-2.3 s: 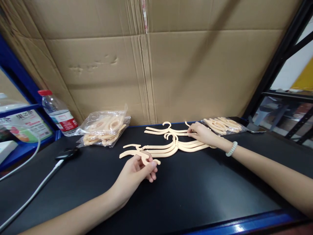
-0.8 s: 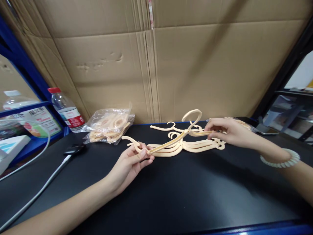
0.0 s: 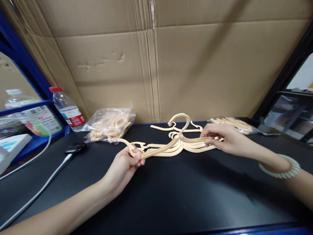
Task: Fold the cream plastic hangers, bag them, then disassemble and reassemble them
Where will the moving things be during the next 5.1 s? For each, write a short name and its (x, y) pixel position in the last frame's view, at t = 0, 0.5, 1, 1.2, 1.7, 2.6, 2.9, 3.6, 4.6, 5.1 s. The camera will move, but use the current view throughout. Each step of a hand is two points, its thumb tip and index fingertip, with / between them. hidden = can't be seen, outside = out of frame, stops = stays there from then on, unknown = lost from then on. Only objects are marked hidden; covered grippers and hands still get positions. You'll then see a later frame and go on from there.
cream folding plastic hanger: (180, 137) (176, 129) (180, 130) (181, 142) (185, 151) stops
cream hanger end piece: (131, 148) (126, 148) (133, 151) (136, 161) (138, 159) (140, 153) stops
cream hanger end piece: (197, 127) (197, 127) (197, 127) (197, 127) (197, 127) (197, 127) (197, 127) (197, 127) (205, 125) (209, 118)
left hand: (143, 160)/(136, 156) (145, 149)/(137, 151) (166, 193)/(180, 191) (164, 186)/(176, 185) (162, 184)/(173, 180) (160, 178)/(166, 174) (160, 177)/(167, 173) (161, 174)/(168, 173) (161, 175)/(168, 175) (164, 169)/(168, 166)
right hand: (205, 140)/(204, 141) (203, 141)/(206, 142) (207, 144)/(209, 144) (210, 152)/(211, 152) (217, 154)/(218, 157) (217, 147)/(214, 152) (217, 144)/(214, 148) (203, 129)/(197, 127) (203, 128)/(200, 130) (205, 119)/(204, 120)

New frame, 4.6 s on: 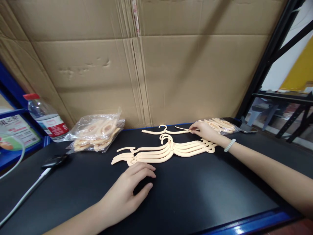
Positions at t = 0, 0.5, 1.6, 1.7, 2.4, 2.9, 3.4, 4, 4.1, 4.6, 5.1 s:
cream folding plastic hanger: (165, 132) (165, 132) (167, 132) (168, 132) (178, 128) (180, 137) (176, 142) (170, 137) (169, 136) (170, 144) (173, 158)
cream hanger end piece: (187, 129) (185, 123) (132, 160) (130, 158) (119, 150) (126, 153) (124, 157) (115, 157) (115, 156) (123, 165) (121, 171)
left hand: (149, 182)/(156, 181) (152, 176)/(156, 171) (147, 165)/(143, 169) (145, 163)/(142, 168) (133, 152)/(132, 154) (137, 158)/(136, 159) (139, 165)/(131, 164) (133, 160)/(127, 159) (133, 159)/(127, 160) (153, 212)/(155, 209) (153, 205)/(163, 185)
right hand: (191, 131)/(189, 132) (192, 122)/(191, 123) (186, 134)/(185, 136) (187, 133)/(187, 136) (193, 136)/(194, 137) (195, 140)/(195, 141) (194, 142)/(192, 143) (190, 149)/(187, 148) (190, 150)/(190, 151) (192, 152)/(196, 154) (197, 160)/(200, 160)

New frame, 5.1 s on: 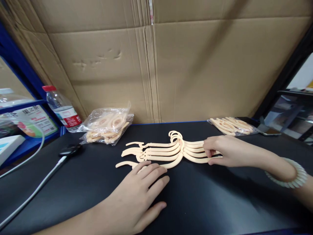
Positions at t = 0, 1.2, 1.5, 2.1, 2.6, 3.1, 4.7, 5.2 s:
cream folding plastic hanger: (182, 151) (179, 135) (178, 136) (178, 136) (178, 135) stops
cream folding plastic hanger: (183, 155) (179, 139) (179, 138) stops
stack of cream plastic hangers: (181, 144) (178, 131) (178, 131) (178, 131) (177, 131) (177, 131) stops
left hand: (164, 203)/(174, 183) (157, 171)/(164, 157) (155, 169)/(160, 156) (155, 168)/(159, 156) stops
right hand: (210, 160)/(213, 160) (196, 141)/(189, 135) (197, 142)/(192, 143) (197, 142)/(193, 143) (197, 143)/(192, 141) (196, 144)/(191, 141) stops

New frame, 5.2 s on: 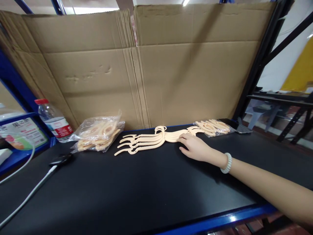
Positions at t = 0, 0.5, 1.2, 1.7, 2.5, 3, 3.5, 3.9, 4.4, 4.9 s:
cream folding plastic hanger: (165, 140) (165, 140) (162, 138) (174, 121) (160, 137) (161, 138) (160, 138) (165, 162) (156, 173) (157, 167)
right hand: (181, 147)/(177, 144) (191, 134)/(186, 133) (184, 141)/(186, 142) (193, 132)/(192, 129) (185, 143)/(181, 143) (188, 137)/(188, 138) (184, 139)/(181, 133) (179, 144)/(177, 137) (168, 171)/(160, 168) (168, 169)/(157, 161)

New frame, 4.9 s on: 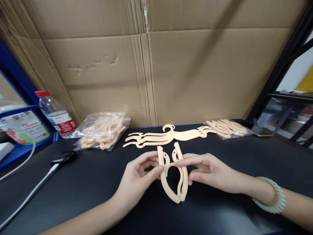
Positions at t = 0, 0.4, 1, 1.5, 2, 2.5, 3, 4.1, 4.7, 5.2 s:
cream folding plastic hanger: (173, 138) (173, 138) (173, 138) (173, 138) (173, 138) (173, 138) (173, 140) (181, 138) (174, 141) (175, 140)
cream folding plastic hanger: (174, 174) (174, 178) (171, 183) (169, 168) stops
left hand: (165, 166)/(164, 155) (167, 168)/(167, 158) (166, 166)/(164, 159) (161, 175)/(165, 157) (164, 187)/(170, 163) (157, 180)/(165, 160) (157, 180)/(164, 161) (151, 160)/(145, 142) (154, 157)/(156, 155) (154, 156)/(155, 155)
right hand: (189, 179)/(173, 167) (190, 187)/(174, 173) (187, 187)/(180, 181) (190, 178)/(174, 156) (188, 176)/(174, 157) (199, 143)/(192, 136) (196, 145)/(194, 144) (202, 143)/(199, 142) (204, 142)/(197, 139) (216, 136)/(204, 137)

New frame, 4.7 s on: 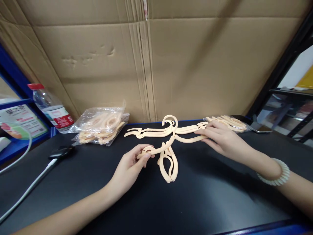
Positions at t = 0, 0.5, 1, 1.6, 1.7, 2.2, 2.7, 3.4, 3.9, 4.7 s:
cream folding plastic hanger: (174, 136) (175, 135) (177, 139) (171, 136) (174, 143) (181, 171) (175, 171) (178, 172) (186, 163) (181, 154)
cream folding plastic hanger: (169, 164) (169, 164) (169, 164) (169, 164) (169, 164) (169, 164) (169, 164) (169, 164) (169, 164) (163, 157)
left hand: (153, 152)/(155, 150) (153, 151)/(155, 150) (152, 152)/(155, 150) (149, 148)/(147, 150) (150, 149)/(147, 151) (162, 159)/(155, 164) (165, 164)/(161, 159) (169, 166)/(165, 159) (166, 170)/(170, 157) (164, 185)/(174, 168)
right hand: (204, 137)/(196, 135) (216, 132)/(204, 132) (215, 133)/(202, 131) (200, 138)/(195, 132) (201, 136)/(196, 131) (196, 144)/(199, 146) (196, 179)/(175, 165) (196, 183)/(185, 178) (195, 159)/(183, 159) (194, 179)/(182, 169)

